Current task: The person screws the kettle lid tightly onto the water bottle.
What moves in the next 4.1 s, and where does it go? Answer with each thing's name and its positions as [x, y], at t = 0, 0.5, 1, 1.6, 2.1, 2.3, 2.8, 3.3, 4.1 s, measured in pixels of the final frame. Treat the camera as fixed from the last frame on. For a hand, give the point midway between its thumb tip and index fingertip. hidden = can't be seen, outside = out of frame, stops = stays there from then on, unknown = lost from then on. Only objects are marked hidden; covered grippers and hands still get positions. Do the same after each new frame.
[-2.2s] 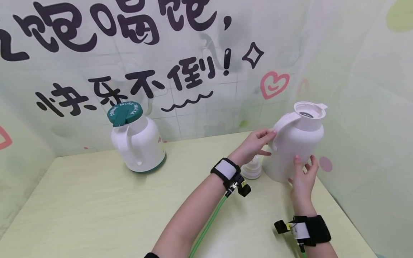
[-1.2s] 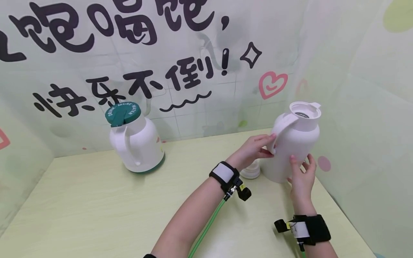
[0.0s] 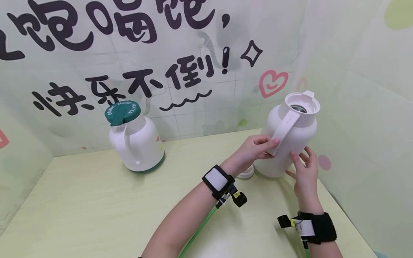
tall white thermos jug: [286, 138] [277, 125] [253, 129] [225, 135] [208, 156] [205, 162] [200, 170] [198, 172] [199, 173]
left hand: [272, 145] [264, 138] [247, 146] [221, 165] [206, 187] [204, 194] [201, 201] stops
right hand: [293, 147] [283, 135] [261, 135] [235, 145] [219, 160] [216, 165] [212, 171] stops

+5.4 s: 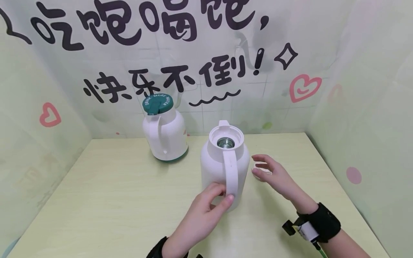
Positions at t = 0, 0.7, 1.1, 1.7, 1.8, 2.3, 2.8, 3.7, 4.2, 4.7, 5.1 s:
white screw lid: [268, 168] [268, 168] [268, 168] [263, 171] [263, 170] [259, 170] [258, 170] [259, 170] [260, 160] [264, 144] [263, 130]
right hand: [246, 164] [259, 148] [257, 148] [249, 163] [248, 165] [250, 170] [251, 171] [252, 171] [249, 161] [253, 144] [257, 130]

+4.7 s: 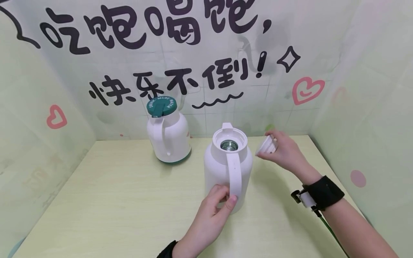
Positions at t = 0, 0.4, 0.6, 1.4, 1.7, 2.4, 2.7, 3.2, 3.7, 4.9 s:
white screw lid: [267, 146] [266, 132] [265, 124] [254, 106] [246, 105] [231, 124] [230, 127] [231, 130] [231, 132] [230, 133]
right hand: [256, 146] [259, 132] [260, 125] [253, 109] [247, 111] [234, 129] [233, 133] [233, 137] [233, 139] [232, 143]

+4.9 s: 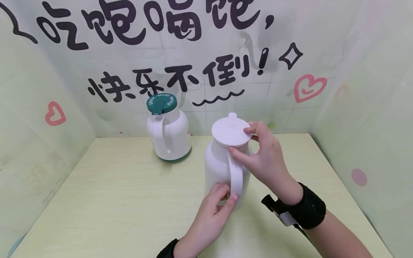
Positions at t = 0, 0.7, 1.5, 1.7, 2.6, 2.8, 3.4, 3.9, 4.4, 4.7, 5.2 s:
right hand: [233, 141] [236, 135] [224, 132] [223, 133] [222, 139] [221, 138] [218, 135] [215, 133] stops

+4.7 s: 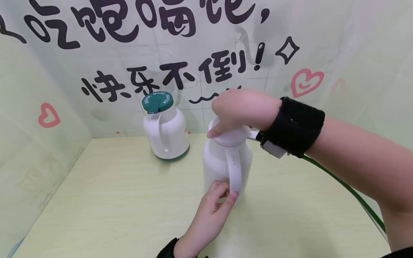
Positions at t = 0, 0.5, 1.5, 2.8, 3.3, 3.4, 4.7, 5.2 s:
right hand: [213, 131] [212, 129] [219, 134] [215, 135] [213, 133] [213, 132] [214, 131] [220, 126]

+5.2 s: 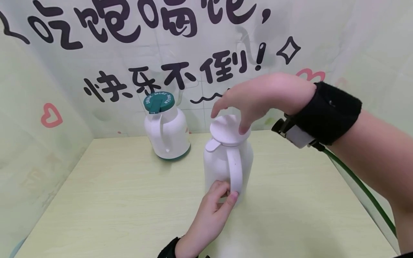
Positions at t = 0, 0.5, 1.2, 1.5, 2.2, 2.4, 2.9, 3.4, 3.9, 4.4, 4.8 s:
right hand: [222, 125] [221, 136] [221, 134] [218, 134] [216, 130] [217, 130] [217, 130] [215, 129] [217, 123] [223, 137] [224, 137]

